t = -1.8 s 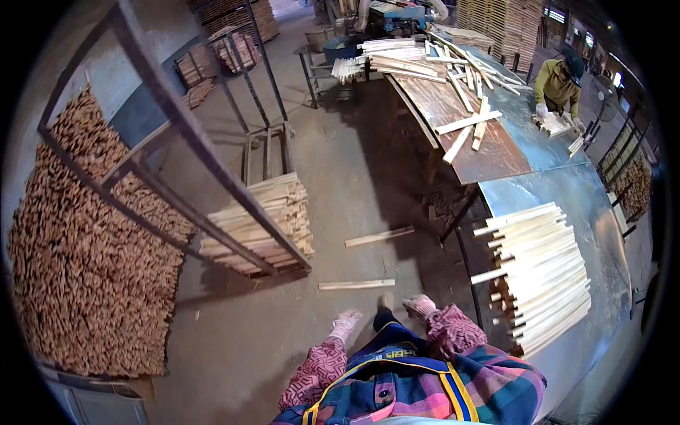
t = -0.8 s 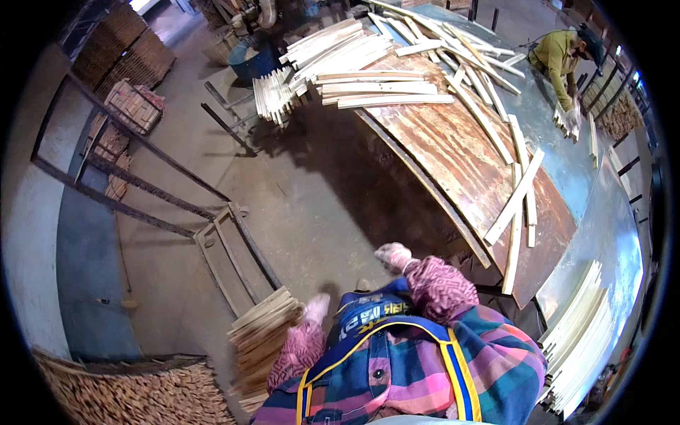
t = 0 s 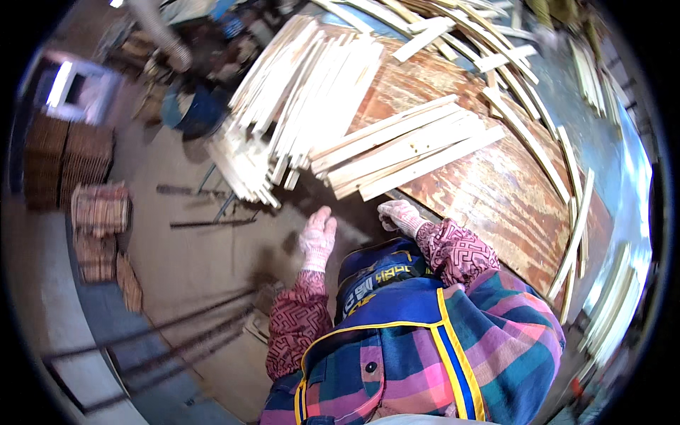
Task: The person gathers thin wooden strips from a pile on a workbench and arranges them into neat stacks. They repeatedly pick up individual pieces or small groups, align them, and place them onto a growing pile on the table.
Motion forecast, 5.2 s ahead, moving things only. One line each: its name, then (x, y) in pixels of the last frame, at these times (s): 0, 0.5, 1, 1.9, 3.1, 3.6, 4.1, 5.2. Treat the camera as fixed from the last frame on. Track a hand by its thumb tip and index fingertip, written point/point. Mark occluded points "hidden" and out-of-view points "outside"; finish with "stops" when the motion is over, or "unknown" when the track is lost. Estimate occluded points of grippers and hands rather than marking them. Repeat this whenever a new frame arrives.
pair of pale wooden strips: (382, 132) (403, 117) (409, 124) (403, 118) (369, 106) (369, 114) (369, 114) hidden
knotty pale wooden strip: (433, 163) (439, 158) (450, 177) (453, 185) hidden hidden hidden hidden
tan wooden strip: (404, 154) (404, 154) (404, 154) (404, 154) (404, 154) (424, 154) (395, 142) (369, 109)
pale wooden strip: (416, 157) (416, 157) (416, 157) (416, 157) (416, 157) (461, 184) (436, 175) (387, 134)
left hand: (334, 221)/(327, 210) (352, 164)/(362, 132) (356, 160)/(371, 136) (363, 167)/(362, 126) (361, 158)/(360, 125) (364, 203)/(384, 175) (378, 158)/(388, 170) (347, 161)/(343, 142)
right hand: (382, 211)/(382, 218) (390, 166)/(399, 174) (428, 176)/(440, 183) (430, 191)/(442, 194) (388, 201)/(384, 206) (421, 233)/(432, 231) (392, 232)/(408, 224) (355, 194)/(379, 177)

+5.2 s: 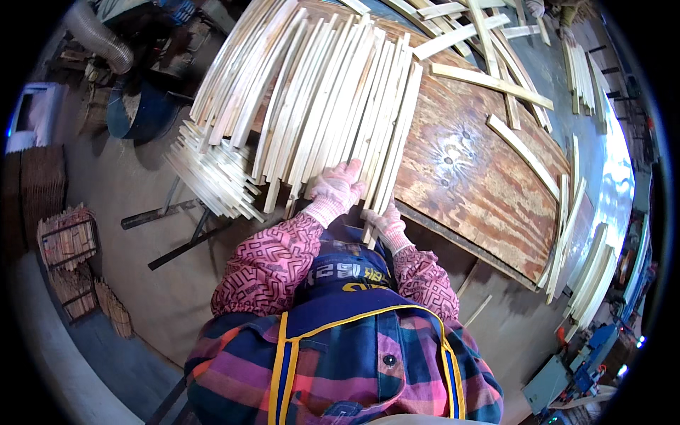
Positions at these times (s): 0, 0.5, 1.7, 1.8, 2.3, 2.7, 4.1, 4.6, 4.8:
large bundle of pale wooden strips: (327, 106) (337, 105) (345, 109) (351, 109) (336, 113) (333, 110) (360, 169) (382, 154) (414, 128)
pale wooden strip: (397, 143) (391, 115) hidden hidden hidden hidden hidden hidden hidden
left hand: (360, 184)/(352, 158) (293, 114)/(272, 103) (260, 166)/(244, 158) (274, 141)/(257, 129) (286, 126)/(278, 113) (271, 125)/(268, 121) (315, 178)/(314, 180) (325, 177)/(330, 171) (349, 127)/(352, 109)
right hand: (366, 214)/(387, 189) (330, 189)/(364, 160) (397, 178)/(400, 174) (394, 173)/(403, 171) (371, 156)/(398, 147) (376, 148)/(399, 148) (379, 215)/(401, 198) (400, 218)/(420, 181) (447, 192)/(472, 149)

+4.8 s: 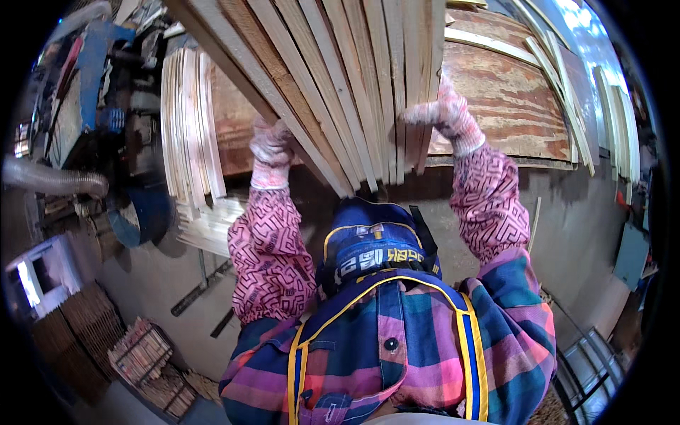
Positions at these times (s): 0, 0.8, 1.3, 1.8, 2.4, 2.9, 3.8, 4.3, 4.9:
large bundle of pale wooden strips: (340, 85) (540, 131) (598, 245) (629, 274) (650, 236) (649, 193) (630, 120) (632, 118) (638, 134)
left hand: (287, 122)/(284, 106) (468, 186)/(466, 159) (597, 257)/(607, 222) (632, 257)/(639, 246) (647, 236)/(650, 222) (649, 196)/(647, 179) (628, 106)/(622, 102) (635, 113)/(629, 106) unknown
right hand: (402, 121)/(404, 66) (505, 183)/(500, 182) (548, 249)/(543, 245) (593, 271)/(594, 272) (627, 246)/(631, 244) (640, 212)/(639, 208) (631, 131)/(627, 134) (630, 129)/(629, 132) (640, 156)/(637, 158)

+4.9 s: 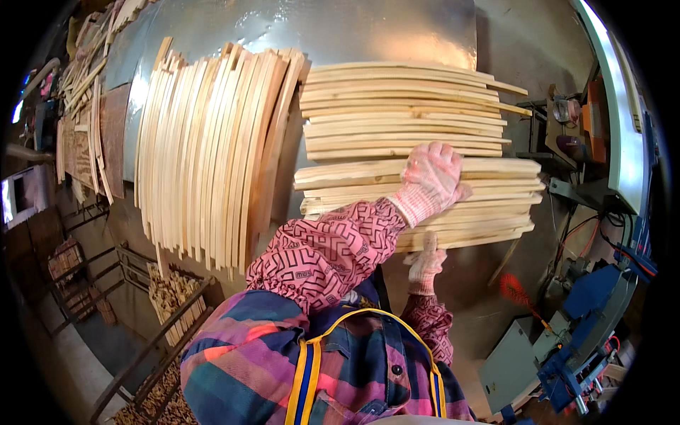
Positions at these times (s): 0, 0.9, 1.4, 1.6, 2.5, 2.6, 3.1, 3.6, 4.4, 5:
large bundle of pale wooden strips: (409, 154) (424, 153) (410, 142) (401, 149) stops
small bunch of wooden strips: (96, 149) (96, 149) (96, 149) (96, 149) (96, 149) (96, 149) (96, 149) (96, 149) (94, 127) (113, 129)
left hand: (468, 193)/(445, 163) (453, 97)/(431, 80) (448, 112)/(438, 83) (415, 209)/(419, 178) (242, 304)/(242, 293) (216, 312)/(217, 306) (191, 304)/(196, 299) (147, 276)/(150, 273) (108, 226)/(112, 225) (99, 186)/(104, 175)
right hand: (434, 230)/(431, 231) (416, 224)/(394, 239) (389, 219)/(377, 232) (383, 238)/(379, 243) (268, 301)/(278, 292) (225, 307)/(230, 296) (168, 283)/(176, 276) (103, 208)/(106, 196) (101, 158)/(102, 140) (103, 171)/(111, 153)

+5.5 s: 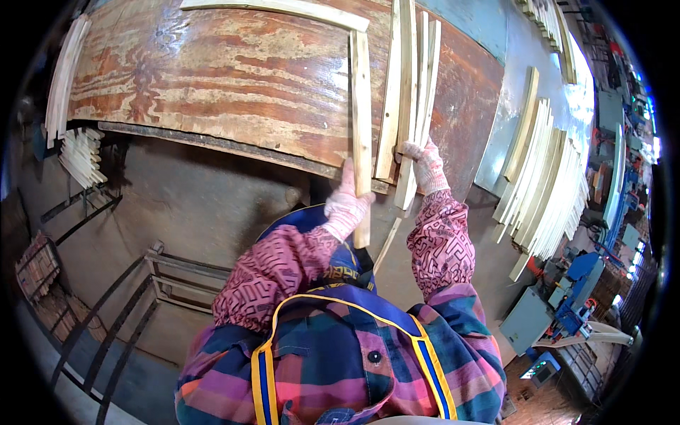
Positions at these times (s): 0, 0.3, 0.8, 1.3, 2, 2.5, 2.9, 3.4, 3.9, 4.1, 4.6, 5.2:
small bunch of wooden strips: (414, 106) (418, 107) (397, 109) (401, 52) (180, 267) (313, 329) (292, 317) (292, 317) hidden hidden hidden hidden
pale wooden strip: (276, 5) (276, 5) (276, 5) (276, 5) (276, 5) (276, 5) (276, 5) (276, 5) (276, 5) outside (68, 52) (98, 73)
left hand: (369, 197)/(345, 161) (366, 127)/(350, 101) (396, 137)/(377, 117) (388, 138)/(356, 87) (226, 330)/(218, 323) (317, 366)/(324, 363) (292, 316)/(293, 312) (224, 287)/(217, 282) (166, 225)/(164, 220) (144, 195)/(142, 190) (97, 105)/(101, 88) (85, 102)/(78, 99)
right hand: (405, 145)/(408, 132) (403, 148)/(413, 134) (381, 160)/(380, 158) (378, 118)/(376, 110) (221, 303)/(212, 296) (317, 373)/(310, 359) (257, 295)/(244, 284) (232, 236)/(237, 213) (190, 64)/(201, 49) (210, 29)/(214, 9) (56, 66)/(65, 45) outside

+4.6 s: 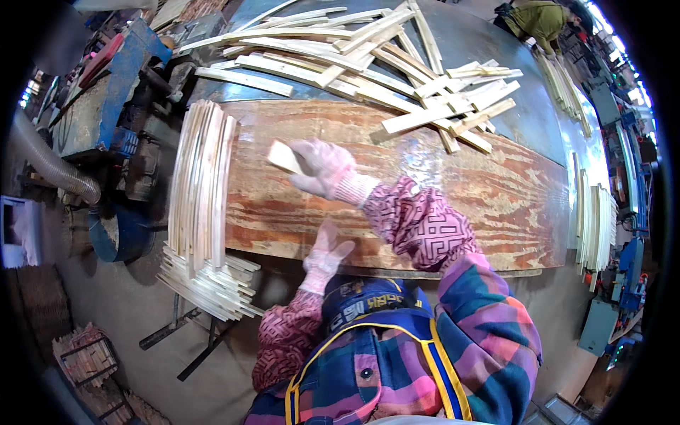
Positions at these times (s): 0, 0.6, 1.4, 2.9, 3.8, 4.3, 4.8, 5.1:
pale wooden strip: (287, 158) (259, 191) (243, 217) (243, 217) (259, 202) (270, 213) stops
pale wooden strip: (430, 115) (430, 117) (373, 140) (332, 187) (273, 203) (280, 213) stops
tan wooden strip: hidden (438, 124) (412, 118) (385, 196) (385, 196) (388, 185) (357, 177) (362, 182)
pale wooden strip: hidden hidden hidden (410, 112) (403, 185) (394, 181) (360, 178) (368, 183)
light brown wooden strip: (442, 130) (442, 130) (442, 130) (442, 130) (442, 130) (442, 130) (437, 122) (421, 161)
left hand: (348, 244)/(330, 222) (276, 229)/(255, 221) (364, 191)/(366, 189) (334, 246)/(323, 243) (284, 239)/(257, 225) (406, 209)/(381, 194) (367, 232)/(349, 220) (429, 192)/(422, 189)
right hand: (293, 177)/(297, 148) (404, 131)/(395, 137) (460, 126)/(473, 132) (469, 157)/(471, 137) (423, 243)/(420, 237) (422, 248)/(415, 237) (436, 147)/(443, 143) (432, 217)/(429, 213)

